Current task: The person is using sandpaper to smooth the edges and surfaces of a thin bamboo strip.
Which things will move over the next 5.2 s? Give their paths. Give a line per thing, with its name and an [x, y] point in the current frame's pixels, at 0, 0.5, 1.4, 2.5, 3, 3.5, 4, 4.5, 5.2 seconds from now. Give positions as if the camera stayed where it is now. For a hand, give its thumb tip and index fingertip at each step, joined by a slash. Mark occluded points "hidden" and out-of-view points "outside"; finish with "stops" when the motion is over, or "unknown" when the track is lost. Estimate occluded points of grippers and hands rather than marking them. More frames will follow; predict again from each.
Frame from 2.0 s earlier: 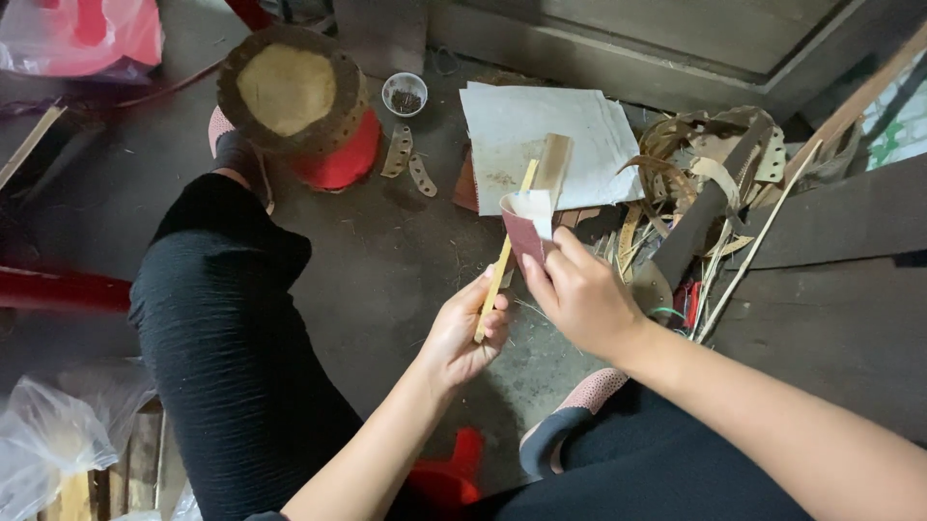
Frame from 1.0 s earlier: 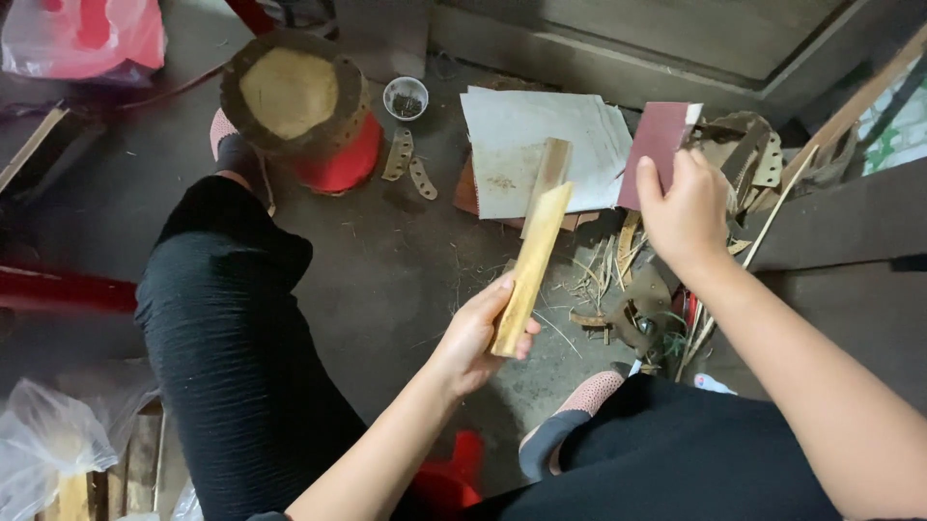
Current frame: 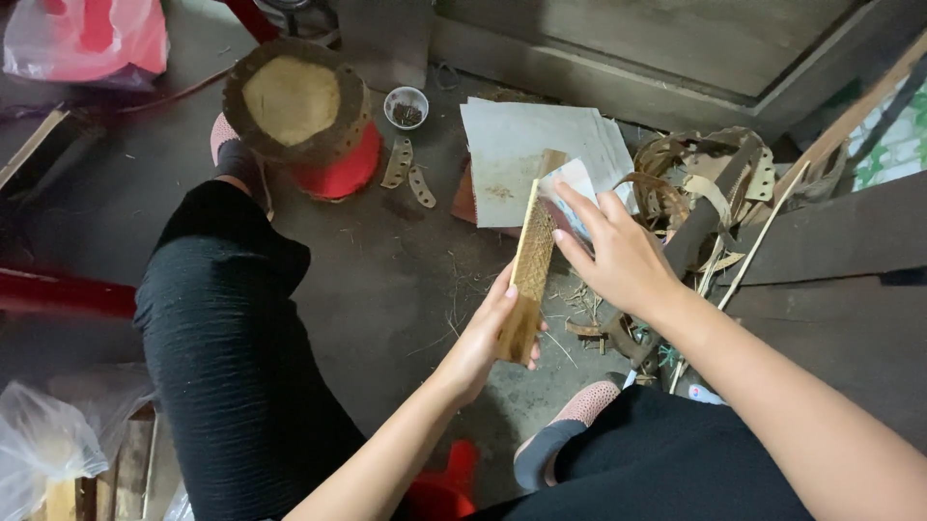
pale yellow bamboo strip: [529, 271] [518, 261] [505, 241] [512, 247] [514, 247] [512, 237] [514, 251] stops
folded maroon sandpaper: [569, 201] [549, 201] [518, 245] [539, 224] [543, 211] [505, 251] [543, 204] [526, 224] [544, 209]
left hand: [512, 284]/[523, 257] [521, 298]/[512, 253] [506, 292]/[468, 250] [512, 293]/[475, 256] [513, 295]/[478, 256] [512, 290]/[475, 253] [514, 295]/[478, 258] stops
right hand: [560, 234]/[556, 185] [564, 230]/[533, 194] [539, 277]/[506, 242] [566, 231]/[531, 205] [563, 224]/[528, 196] [525, 260]/[493, 237] [572, 212]/[542, 189] [556, 240]/[520, 207] [568, 236]/[536, 199]

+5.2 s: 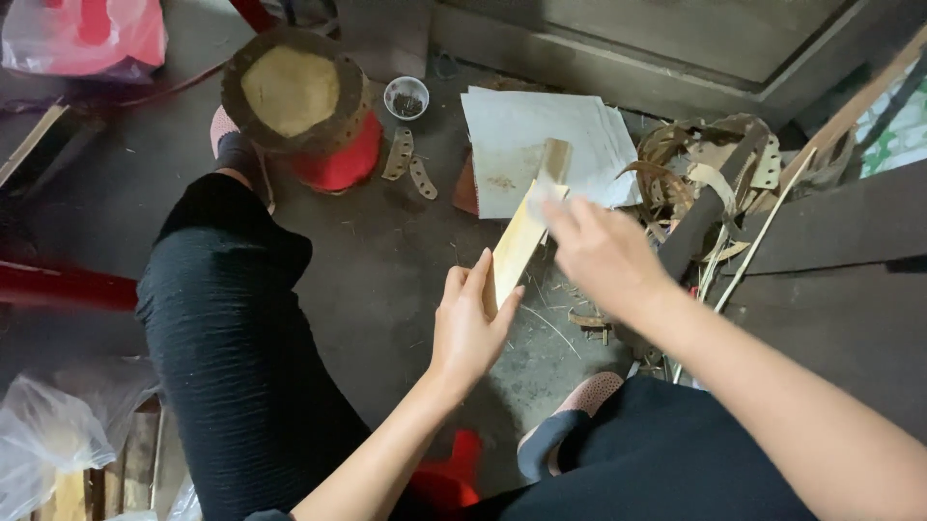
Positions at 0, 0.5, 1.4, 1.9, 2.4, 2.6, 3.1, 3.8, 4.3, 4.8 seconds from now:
pale yellow bamboo strip: [520, 246] [518, 251] [537, 237] [531, 235] [533, 242] [525, 247] [530, 251] [536, 251] [534, 246] [540, 243]
folded maroon sandpaper: [545, 203] [520, 234] [631, 179] [620, 186] [603, 178] [596, 186] [596, 192] [603, 182] [600, 184] [611, 176]
left hand: [517, 292]/[484, 257] [519, 290]/[485, 257] [520, 286]/[520, 252] [522, 295]/[521, 245] [525, 303]/[530, 256] [523, 303]/[528, 259] [522, 304]/[533, 265] stops
right hand: [569, 229]/[536, 192] [548, 249]/[513, 220] [613, 192]/[620, 200] [603, 181]/[595, 186] [605, 172]/[610, 212] [598, 176]/[584, 222] [603, 172]/[584, 224] [596, 175]/[596, 221] [603, 176]/[594, 212] [608, 176]/[603, 213]

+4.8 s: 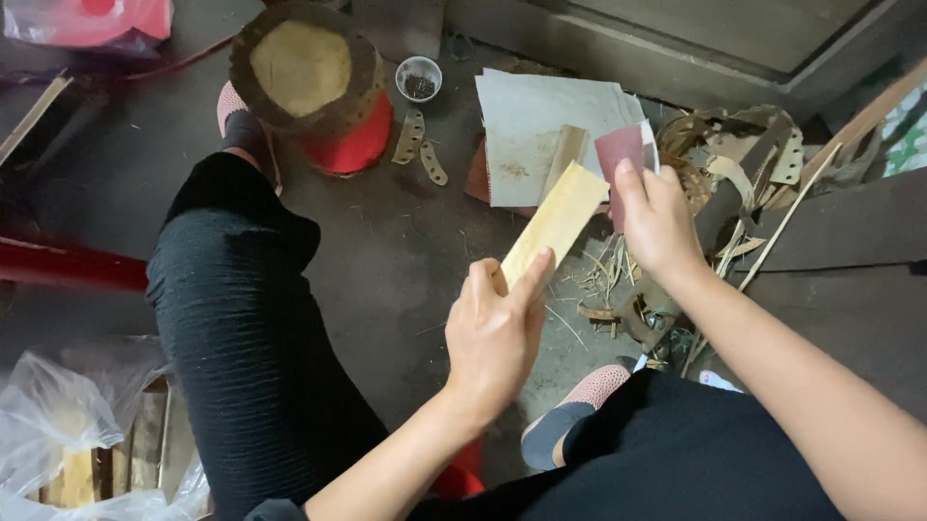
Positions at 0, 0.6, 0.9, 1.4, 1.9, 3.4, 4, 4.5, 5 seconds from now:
pale yellow bamboo strip: [552, 232] [545, 224] [572, 223] [553, 241] [565, 237] [573, 251] [571, 254] [575, 248] [573, 246]
folded maroon sandpaper: [626, 165] [622, 156] [682, 143] [647, 145] [624, 149] [609, 154] stops
left hand: [533, 293]/[548, 254] [536, 290]/[539, 245] [538, 287]/[551, 241] [512, 267]/[537, 236] [528, 279]/[539, 235] [550, 302]/[561, 259] stops
right hand: [623, 165]/[615, 204] [614, 170]/[616, 211] [706, 127]/[669, 141] [658, 137]/[625, 187] [618, 163]/[621, 195] [608, 158]/[601, 194] [615, 163]/[605, 198] [618, 162]/[609, 196] [624, 157]/[613, 196]

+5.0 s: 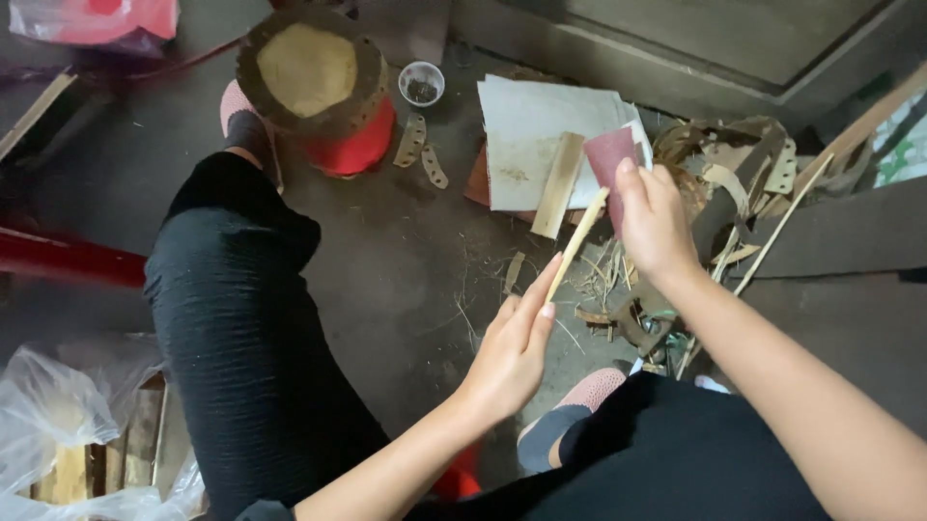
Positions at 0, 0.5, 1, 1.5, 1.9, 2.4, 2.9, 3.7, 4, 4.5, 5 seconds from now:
pale yellow bamboo strip: [574, 252] [575, 251] [577, 255] [569, 258] [560, 253] [562, 253] [568, 244] [561, 241] [571, 236] [571, 241] [557, 274]
folded maroon sandpaper: [616, 165] [614, 168] [691, 143] [646, 141] [630, 145] [614, 157] [626, 150] [619, 159] [630, 149] [644, 152] [622, 178]
left hand: [545, 310]/[557, 259] [545, 312]/[555, 260] [526, 280]/[560, 248] [528, 281]/[556, 247] [526, 277]/[547, 241] [534, 287]/[551, 248] [534, 288]/[553, 248] [538, 291]/[551, 242] [542, 291]/[558, 241] [542, 292]/[556, 244] [562, 329]/[536, 293]
right hand: [624, 165]/[613, 202] [621, 169]/[617, 209] [711, 134]/[669, 169] [647, 160]/[653, 199] [632, 164]/[621, 197] [609, 175]/[617, 207] [623, 171]/[627, 198] [620, 171]/[626, 209] [632, 167]/[634, 201] [649, 154]/[653, 199] [644, 162]/[615, 192]

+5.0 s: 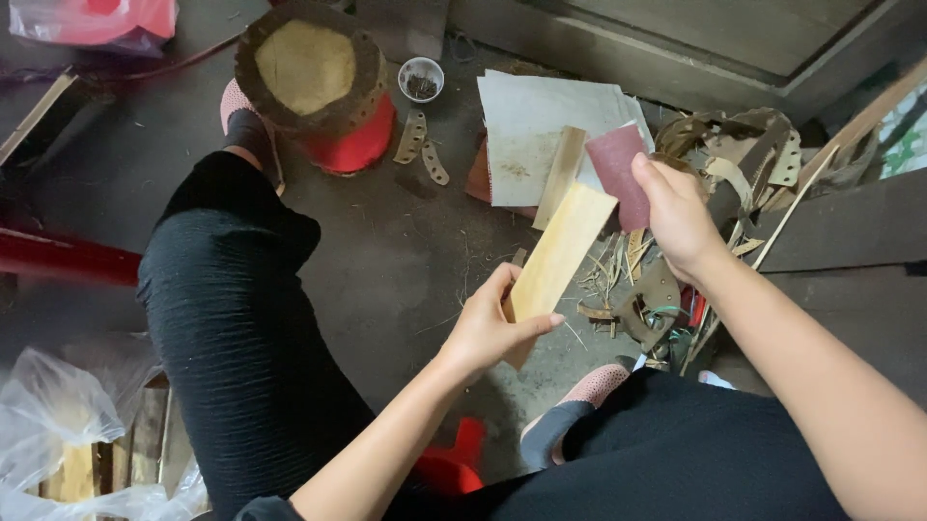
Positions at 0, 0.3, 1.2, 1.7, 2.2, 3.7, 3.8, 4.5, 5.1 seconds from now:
pale yellow bamboo strip: [558, 271] [560, 279] [554, 240] [546, 236] [557, 249] [559, 244] [561, 246] [566, 238] [564, 239]
folded maroon sandpaper: [623, 174] [622, 161] [605, 150] [602, 142] [698, 204] [633, 201] [638, 203] [657, 189] [647, 193]
left hand: [563, 325]/[536, 289] [552, 308]/[550, 260] [545, 286]/[549, 240] [531, 274]/[540, 223] [536, 265]/[548, 217] [547, 245]/[566, 222] [547, 250]/[565, 225] [543, 262]/[558, 230] [544, 262]/[556, 231]
right hand: [645, 158]/[616, 187] [631, 162]/[635, 209] [599, 160]/[596, 198] [598, 159]/[587, 191] [692, 214]/[679, 200] [622, 207]/[614, 230] [633, 207]/[623, 229] [637, 199]/[628, 220] [627, 201]/[618, 218]

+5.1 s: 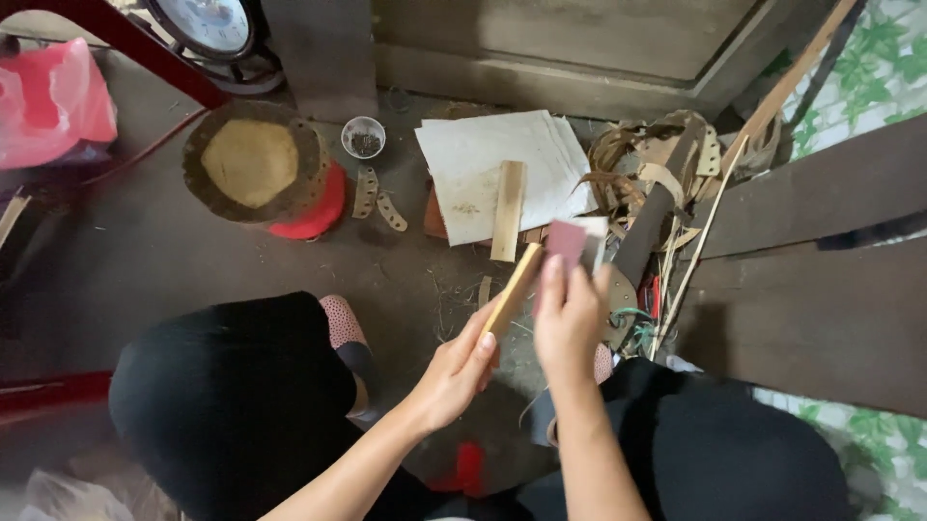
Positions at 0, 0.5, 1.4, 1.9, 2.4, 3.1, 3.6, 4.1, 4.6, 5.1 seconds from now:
pale yellow bamboo strip: [507, 305] [503, 295] [499, 297] [505, 293] [508, 294] [511, 287] [513, 294] [515, 290] [526, 300] [522, 296]
folded maroon sandpaper: [571, 252] [560, 256] [541, 276] [553, 262] [559, 253] [562, 250] [564, 256] [562, 263] [590, 254] [575, 257]
left hand: [491, 335]/[501, 296] [483, 332]/[501, 294] [485, 336]/[497, 295] [491, 334]/[506, 295] [492, 328]/[506, 290] [500, 328]/[510, 278] [494, 330]/[511, 284] [496, 330]/[504, 288] [504, 342]/[517, 298] [502, 337]/[512, 295]
right hand: [553, 265]/[552, 274] [549, 268]/[552, 277] [531, 290]/[535, 284] [547, 270]/[551, 279] [552, 256]/[549, 272] [555, 256]/[550, 266] [555, 258]/[547, 270] [552, 268]/[553, 266] [582, 260]/[581, 264] [570, 259]/[567, 267]

